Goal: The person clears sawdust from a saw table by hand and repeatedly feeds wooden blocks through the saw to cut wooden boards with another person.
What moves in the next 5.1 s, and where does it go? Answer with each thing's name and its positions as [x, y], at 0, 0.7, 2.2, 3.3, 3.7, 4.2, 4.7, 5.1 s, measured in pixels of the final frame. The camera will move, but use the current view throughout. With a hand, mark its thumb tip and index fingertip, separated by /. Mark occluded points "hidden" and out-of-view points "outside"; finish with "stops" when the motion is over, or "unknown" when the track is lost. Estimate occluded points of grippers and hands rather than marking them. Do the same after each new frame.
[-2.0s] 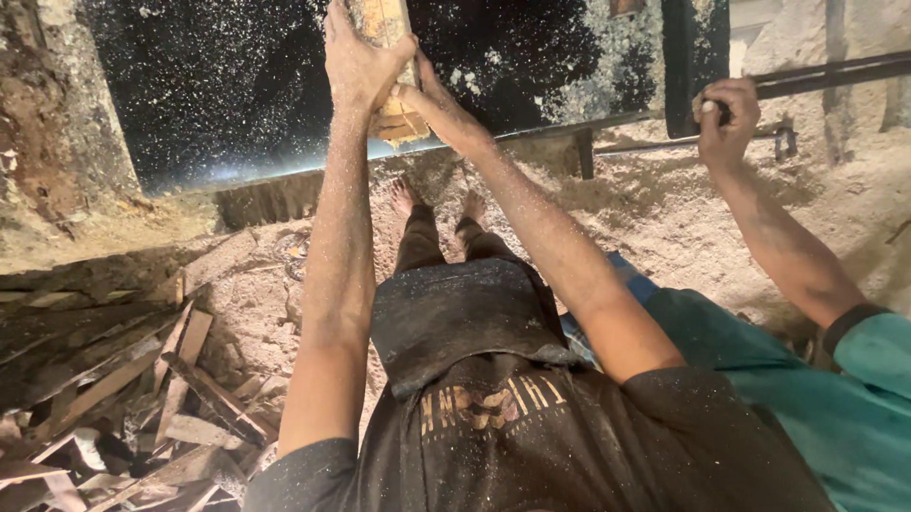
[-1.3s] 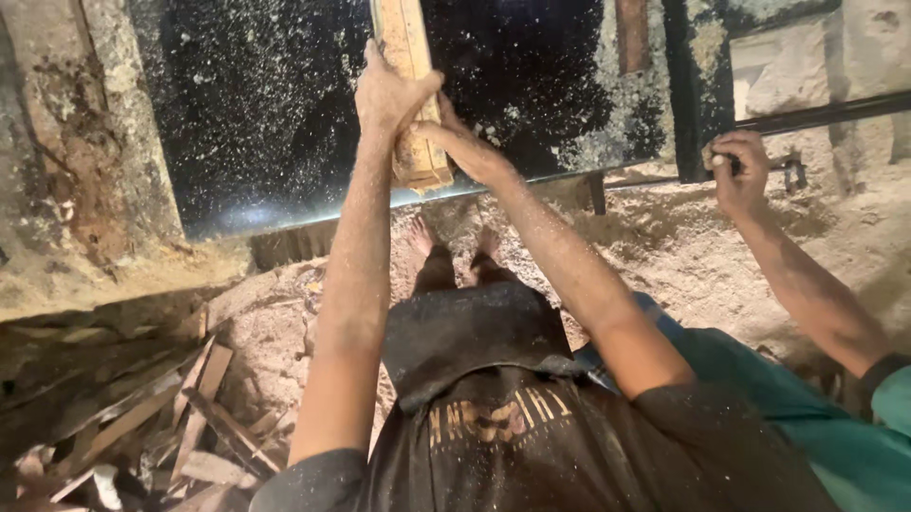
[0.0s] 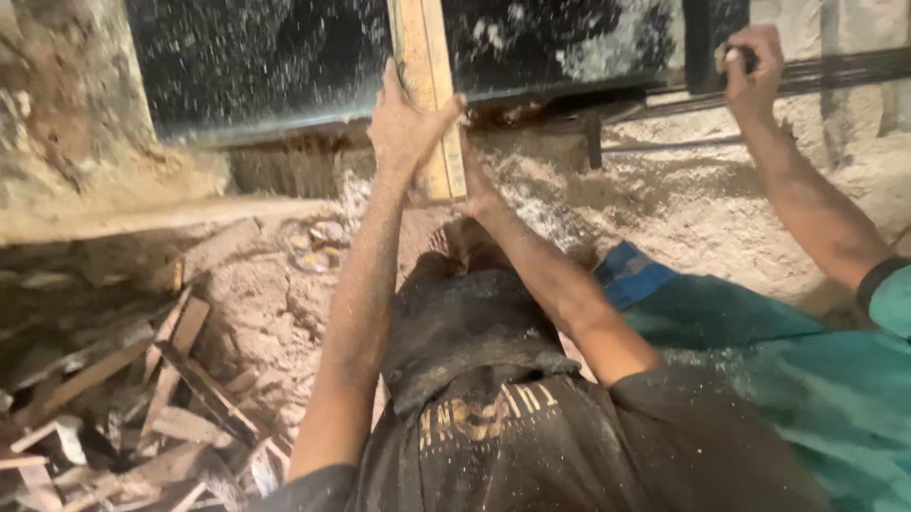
bark-sided timber slab: [424, 92] [426, 110] [467, 257] outside hidden hidden hidden hidden
pale sawn board: hidden [458, 112] [486, 275] [638, 144] [638, 144] hidden hidden hidden
left hand: [455, 104]/[380, 60] [415, 122]/[390, 87] [472, 328]/[435, 273] outside [501, 116]/[501, 76] [329, 3]/outside outside outside
right hand: [460, 126]/[419, 132] [470, 136]/[445, 127] [489, 347]/[489, 305] [560, 238]/[548, 224] [487, 157]/[493, 132] [440, 9]/outside outside outside

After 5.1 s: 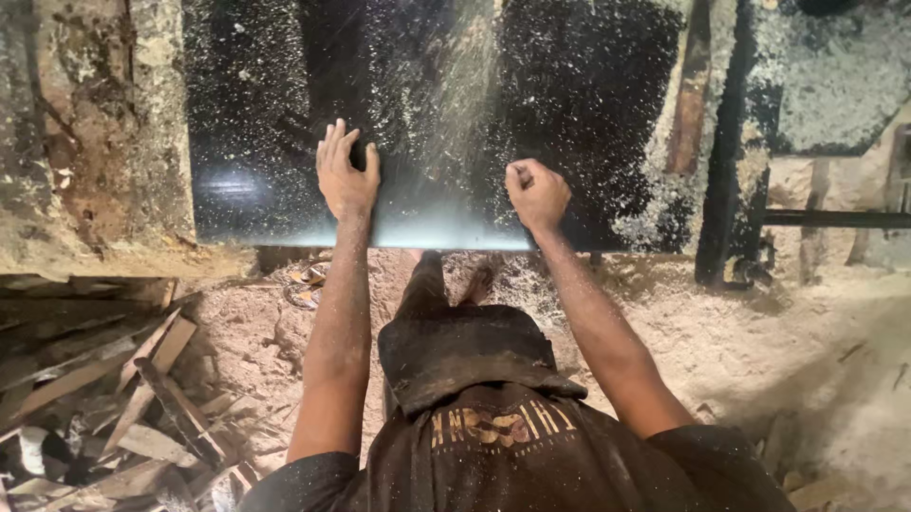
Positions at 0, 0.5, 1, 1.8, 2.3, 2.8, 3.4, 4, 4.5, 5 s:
bark-sided timber slab: hidden hidden hidden [514, 0] [498, 21] [486, 95] [407, 184] hidden hidden hidden
rough bark-edged board: hidden hidden hidden hidden hidden hidden [459, 180] [440, 231] [483, 333] [554, 448]
left hand: [369, 145]/[355, 131] [369, 137]/[355, 123] [416, 101]/[396, 75] [432, 102]/[417, 78] [442, 66]/[422, 45] [500, 119]/[463, 86] [404, 254]/[389, 221] [424, 166]/[423, 162] [510, 421]/[464, 356] [459, 504]/[458, 456]
right hand: [510, 166]/[513, 166] [511, 156]/[516, 157] [502, 69]/[514, 70] outside [495, 27]/[521, 30] [471, 136]/[505, 127] [442, 261]/[462, 239] [430, 290]/[454, 245] [504, 459]/[524, 420] outside

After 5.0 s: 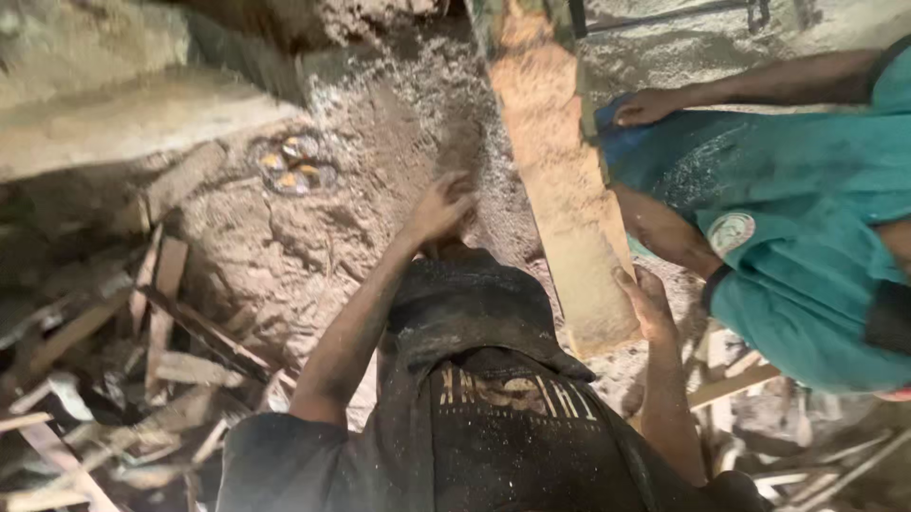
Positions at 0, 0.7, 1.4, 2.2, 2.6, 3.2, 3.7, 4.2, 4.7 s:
bark-sided timber slab: hidden hidden hidden hidden hidden outside outside [459, 13] [580, 86]
rough bark-edged board: [558, 178] [591, 37] hidden hidden hidden hidden hidden hidden hidden
left hand: [477, 196]/[468, 170] outside outside outside outside outside outside [419, 5]/[425, 19] [575, 99]/[559, 62]
right hand: [619, 273]/[611, 264] [481, 101]/[476, 95] outside outside outside outside outside [522, 117]/[529, 110] [587, 214]/[562, 204]

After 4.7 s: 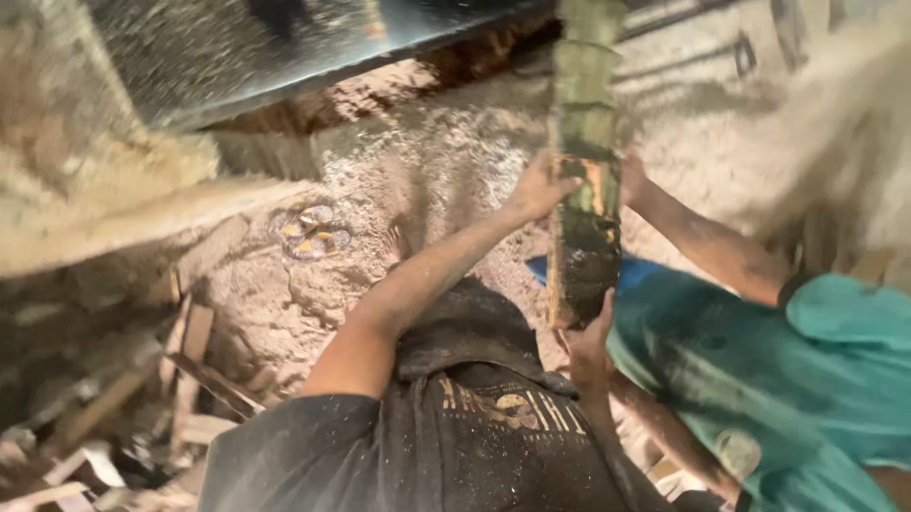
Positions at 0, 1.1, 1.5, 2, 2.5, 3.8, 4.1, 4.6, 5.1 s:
thick wide wooden block: hidden outside outside outside outside outside [25, 111] [7, 37] [20, 8]
left hand: [579, 178]/[560, 145] outside outside outside outside outside outside outside [47, 150]/[7, 171]
right hand: [611, 288]/[585, 277] [228, 149]/[240, 148] [199, 127]/[230, 136] [167, 113]/[197, 133] [264, 69]/[273, 91] [232, 92]/[252, 103] [216, 78]/[235, 103] [303, 64]/[309, 74] [344, 64]/[356, 79]

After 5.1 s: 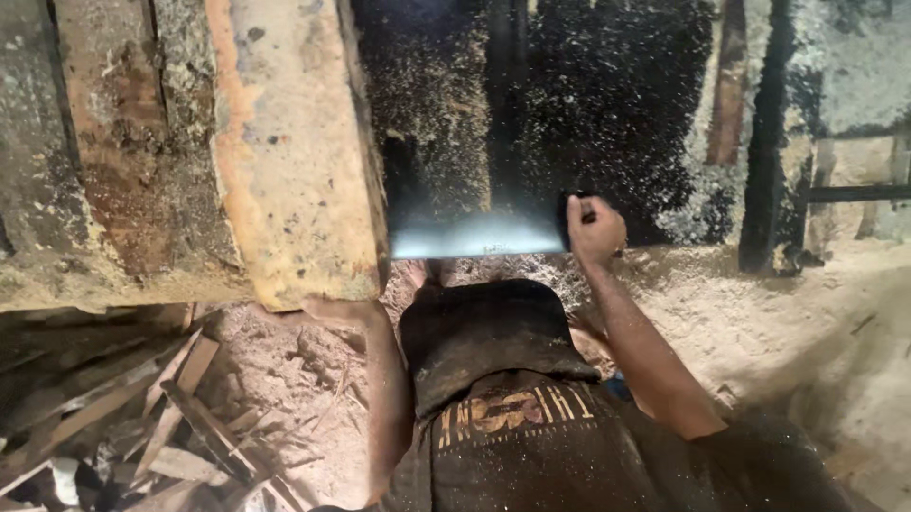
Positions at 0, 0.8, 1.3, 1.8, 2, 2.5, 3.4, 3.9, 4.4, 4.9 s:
thick wide wooden block: [299, 149] hidden hidden hidden hidden hidden hidden outside outside outside
flat brown wooden stick: [727, 82] outside outside outside outside outside outside stops
left hand: [309, 296]/[260, 305] [385, 25]/outside [432, 78]/[408, 51] [434, 85]/[412, 58] [427, 79]/[404, 51] [424, 100]/[392, 68] [366, 48]/[329, 23] outside outside outside
right hand: [573, 195]/[577, 206] [616, 67]/[638, 58] outside outside outside outside [549, 62]/[548, 45] [561, 52]/[557, 39] outside outside

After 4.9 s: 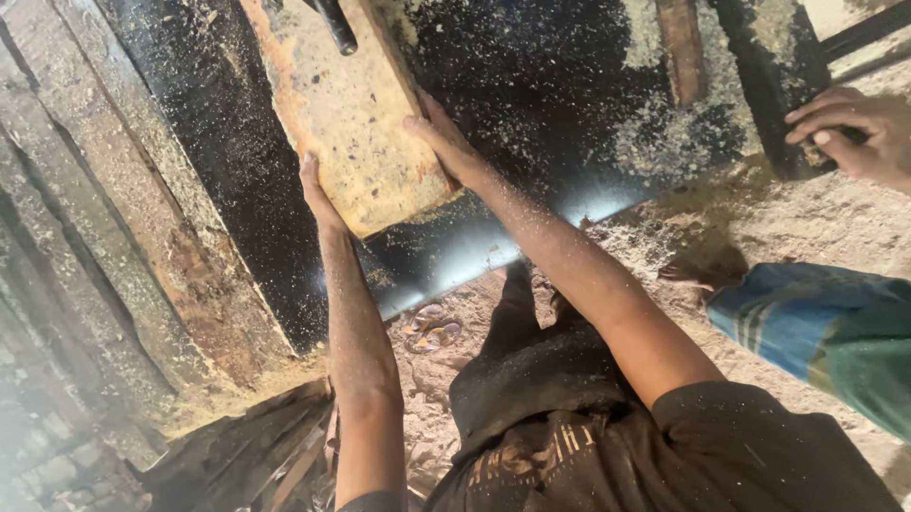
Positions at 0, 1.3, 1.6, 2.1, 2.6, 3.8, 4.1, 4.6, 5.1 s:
thick wide wooden block: [356, 114] [368, 156] [364, 153] [365, 158] [362, 182] [394, 244] [403, 257] [413, 277] [513, 283]
left hand: [307, 157]/[330, 140] [339, 213]/[346, 193] [340, 218]/[343, 203] [347, 243]/[364, 224] [343, 263]/[365, 245] [369, 321]/[400, 297] [375, 328]/[404, 303] [382, 372]/[405, 349] [503, 408]/[484, 381]
right hand: [406, 121]/[412, 85] [426, 186]/[440, 151] [425, 183]/[444, 151] [428, 210]/[447, 179] [424, 227]/[442, 194] [456, 295]/[468, 260] [461, 302]/[473, 265] [474, 353]/[484, 320] [600, 380]/[591, 339]

